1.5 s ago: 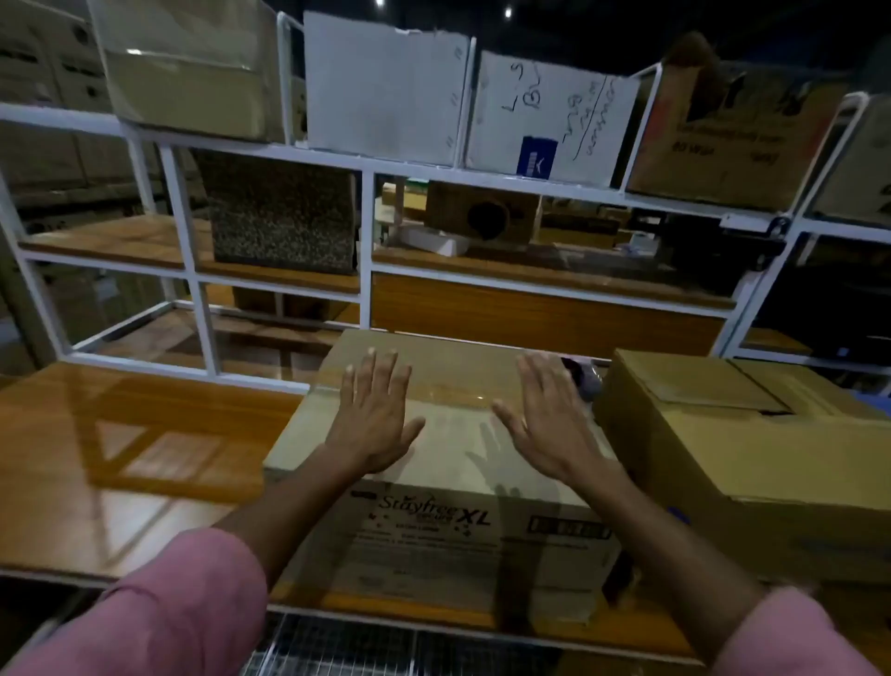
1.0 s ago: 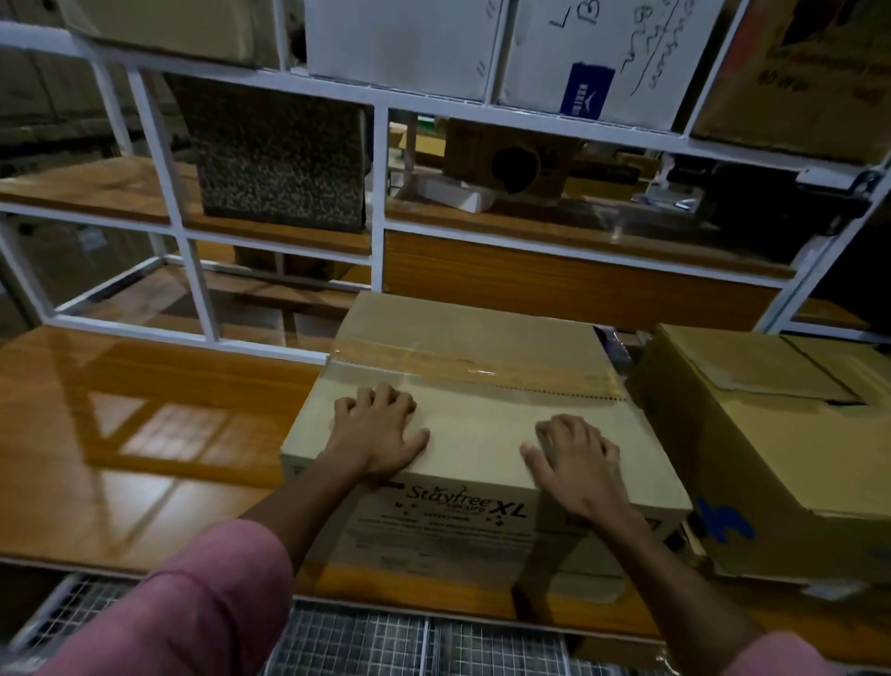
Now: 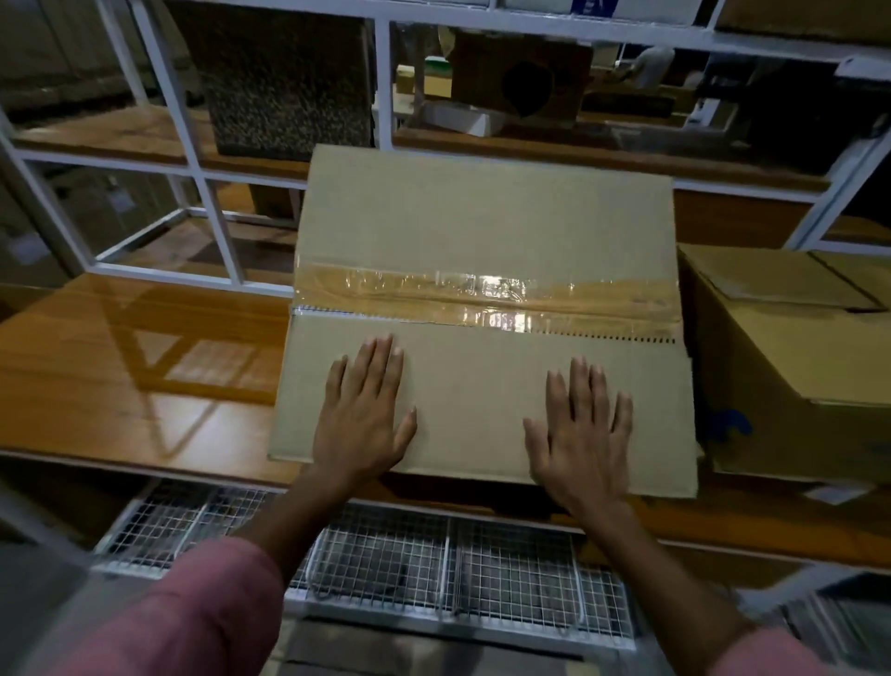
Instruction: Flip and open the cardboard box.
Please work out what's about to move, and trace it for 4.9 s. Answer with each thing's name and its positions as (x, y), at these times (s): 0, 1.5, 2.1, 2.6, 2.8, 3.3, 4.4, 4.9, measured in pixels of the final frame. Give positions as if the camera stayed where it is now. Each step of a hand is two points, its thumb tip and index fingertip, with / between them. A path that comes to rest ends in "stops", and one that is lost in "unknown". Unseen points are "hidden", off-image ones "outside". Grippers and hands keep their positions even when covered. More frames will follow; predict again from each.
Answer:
large Stayfree cardboard box: (484, 323) (465, 326) (475, 323) (481, 347) (474, 387) (457, 378) (453, 351) (451, 355)
left hand: (412, 409)/(391, 349) (414, 227)/(394, 194) (422, 241)/(409, 220) (378, 380)/(370, 321) (387, 438)/(375, 372) (407, 417)/(390, 382) (328, 320)/(308, 314) (388, 192)/(369, 211)
right hand: (535, 421)/(560, 372) (512, 236)/(531, 207) (540, 247)/(546, 229) (556, 386)/(576, 329) (520, 455)/(538, 399) (489, 425)/(500, 396) (399, 323)/(410, 316) (436, 185)/(450, 210)

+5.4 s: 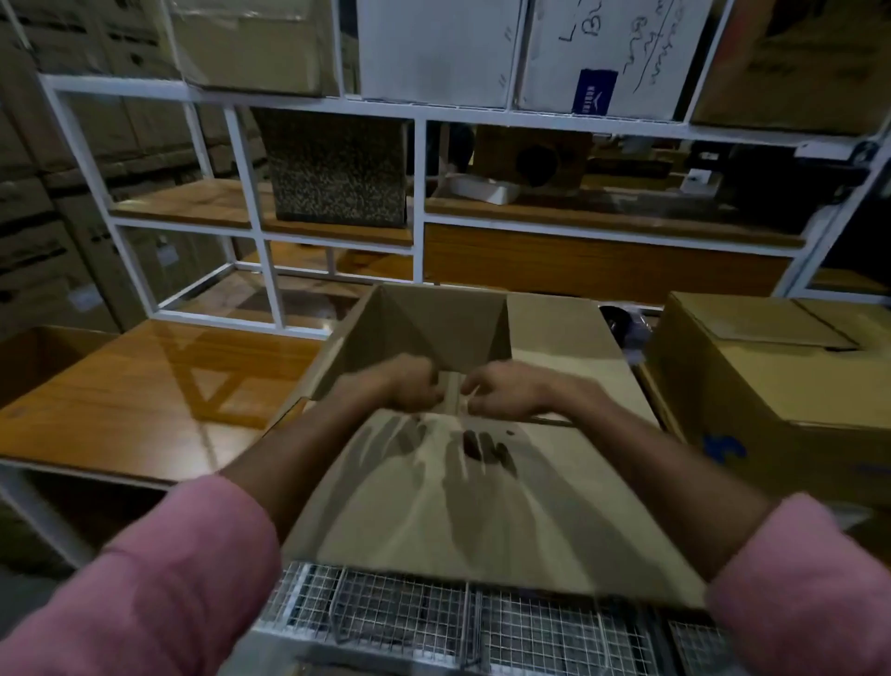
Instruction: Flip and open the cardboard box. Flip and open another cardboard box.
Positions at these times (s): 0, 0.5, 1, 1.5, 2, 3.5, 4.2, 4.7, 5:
large Stayfree cardboard box: (480, 411) (469, 402) (377, 412) (371, 424) (375, 410) (425, 395) (409, 404) (382, 412) (382, 412)
left hand: (439, 391)/(428, 395) (436, 439)/(422, 427) (335, 441)/(323, 435) (390, 431)/(374, 437) (397, 444)/(378, 436) (446, 433)/(426, 431) (473, 439)/(450, 412) (619, 406)/(597, 357) (702, 382)/(680, 335)
right hand: (464, 405)/(465, 398) (477, 443)/(479, 435) (426, 448)/(440, 432) (492, 414)/(523, 379) (540, 425)/(542, 387) (553, 446)/(573, 449) (556, 447)/(590, 406) (634, 387)/(665, 350) (740, 349)/(768, 323)

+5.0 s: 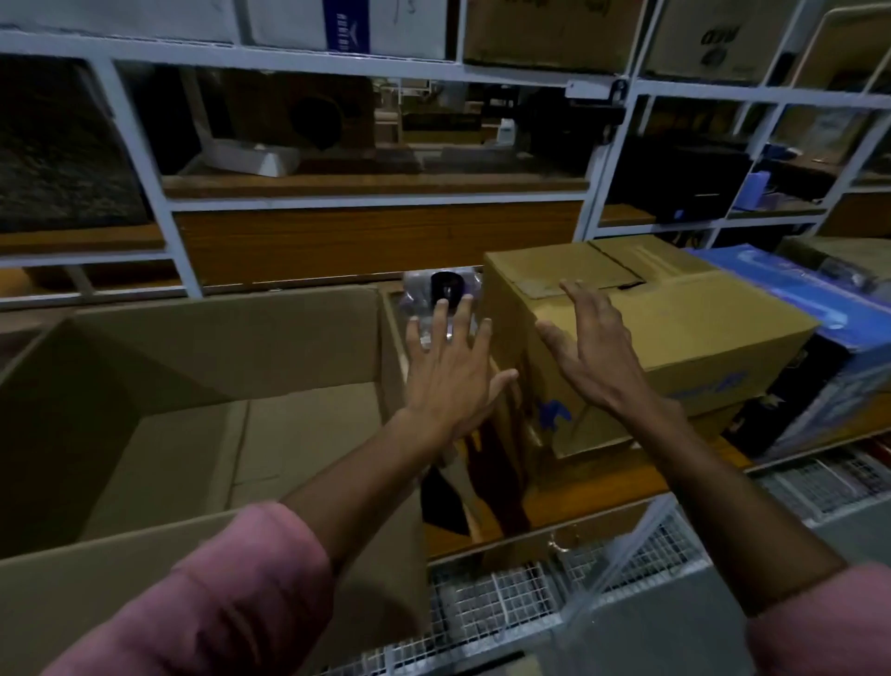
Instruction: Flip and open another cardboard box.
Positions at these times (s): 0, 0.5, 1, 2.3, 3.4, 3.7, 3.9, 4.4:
yellow-brown Flipkart box: (640, 334) (648, 326) (624, 325) (654, 252) (683, 224) (676, 318) (649, 335) (652, 336)
left hand: (515, 365)/(487, 312) (597, 296)/(562, 276) (567, 274)/(533, 263) (573, 217)/(552, 131) (583, 270)/(556, 258) (585, 351)/(564, 332) (595, 395)/(575, 361) (641, 394)/(621, 366)
right hand: (543, 320)/(565, 283) (643, 290)/(650, 280) (664, 266)/(670, 256) (710, 230)/(775, 162) (751, 257)/(776, 254) (686, 315)/(708, 288) (654, 355)/(652, 344) (610, 343)/(598, 301)

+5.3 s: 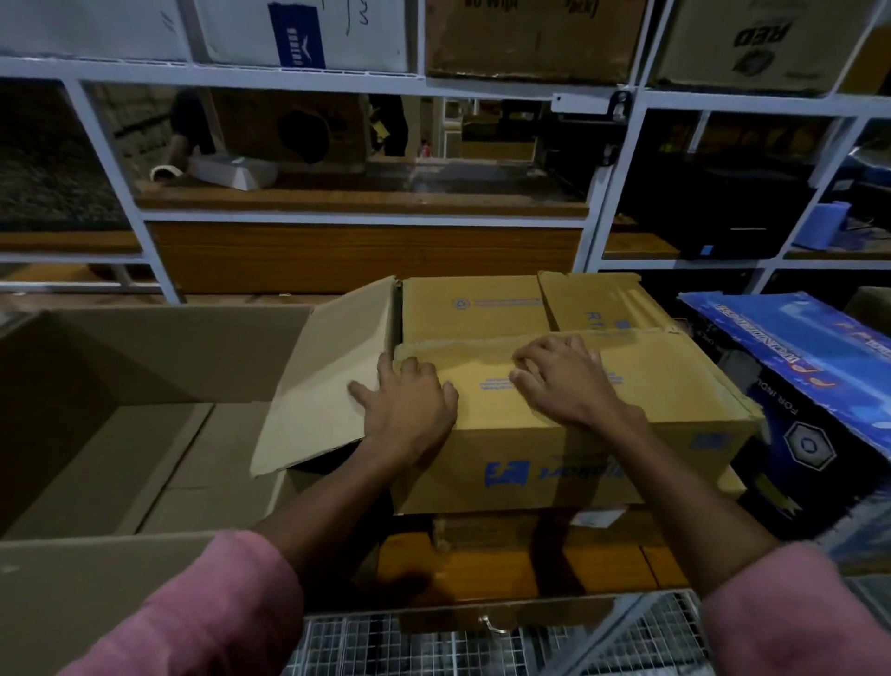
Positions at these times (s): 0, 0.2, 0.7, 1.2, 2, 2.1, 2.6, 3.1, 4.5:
yellow-brown Flipkart box: (557, 390) (559, 388) (559, 411) (545, 441) (548, 439) (551, 437) (546, 430) (542, 433) (522, 415)
left hand: (447, 380)/(428, 378) (451, 379)/(434, 368) (485, 240)/(461, 277) (541, 407)/(521, 419) (505, 443)/(484, 442) (513, 439)/(494, 447) (540, 438)/(522, 441) (538, 462)/(526, 453) (503, 337)/(488, 292)
right hand: (515, 369)/(517, 355) (490, 349)/(505, 344) (543, 248)/(553, 267) (536, 406)/(517, 399) (533, 404)/(565, 372) (557, 388)/(599, 340) (652, 380)/(671, 387) (592, 472)/(593, 480) (500, 320)/(508, 278)

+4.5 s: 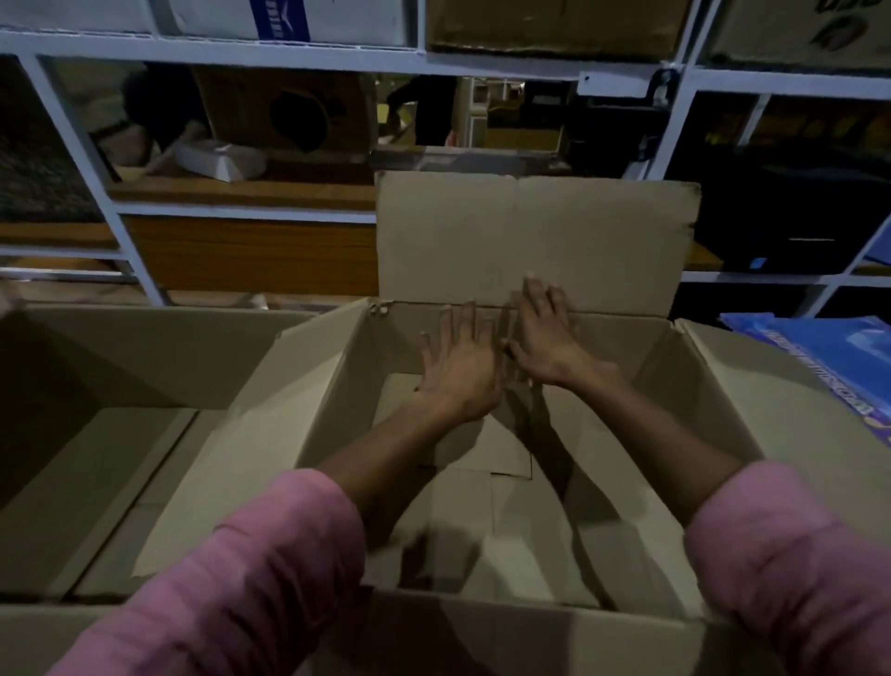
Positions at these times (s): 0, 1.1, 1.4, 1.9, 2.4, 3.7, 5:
yellow-brown Flipkart box: (522, 460) (546, 474) (551, 461) (534, 453) (520, 432) (169, 351) (194, 386)
left hand: (503, 368)/(488, 311) (437, 489)/(432, 461) (411, 640)/(402, 577) (397, 666)/(342, 543) (395, 629)/(340, 578) outside outside
right hand: (504, 343)/(516, 292) (535, 490)/(545, 470) (594, 639)/(603, 601) outside/(734, 592) (698, 655)/(757, 622) outside/(36, 485) outside/(94, 375)

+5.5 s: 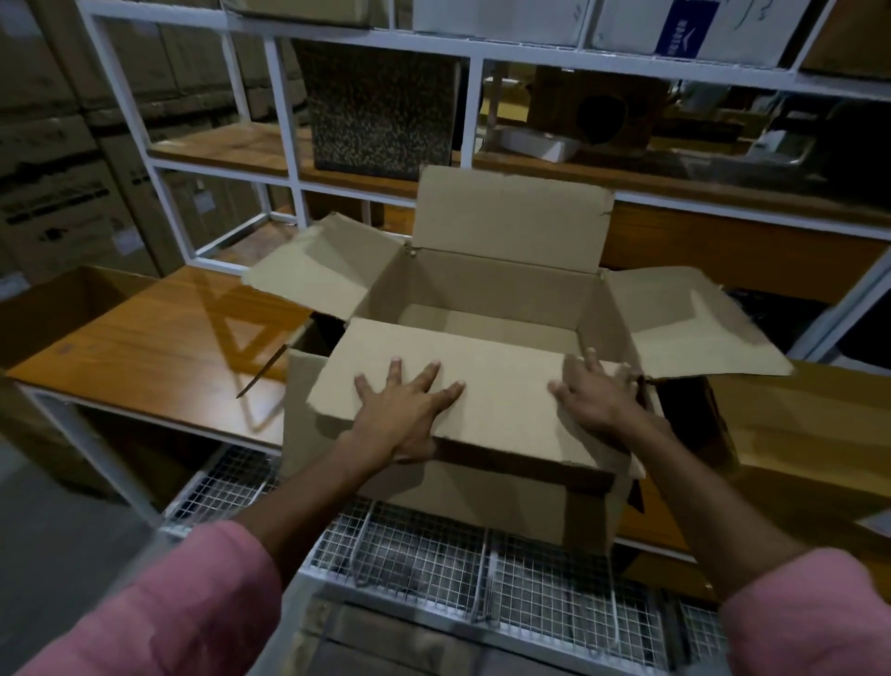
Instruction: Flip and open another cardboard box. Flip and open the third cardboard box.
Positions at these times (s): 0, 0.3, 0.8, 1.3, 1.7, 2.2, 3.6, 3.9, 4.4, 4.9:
yellow-brown Flipkart box: (494, 342) (477, 343) (474, 334) (474, 328) (426, 333) stops
flat taped brown box with white label: (807, 453) (807, 453) (807, 453) (807, 453) (807, 453) (807, 453) (793, 434) (795, 439) (787, 447) (836, 401)
left hand: (449, 446)/(460, 379) (424, 396)/(430, 395) (436, 384)/(437, 374) (535, 366)/(526, 344) (684, 370)/(680, 315) (873, 430)/(847, 382) (754, 366)/(730, 355) (752, 362)/(724, 337) (763, 369)/(724, 343) (810, 369)/(783, 304)
right hand: (553, 381)/(564, 367) (517, 383)/(528, 401) (562, 352)/(576, 391) (565, 336)/(571, 327) (695, 332)/(699, 307) outside outside outside outside outside

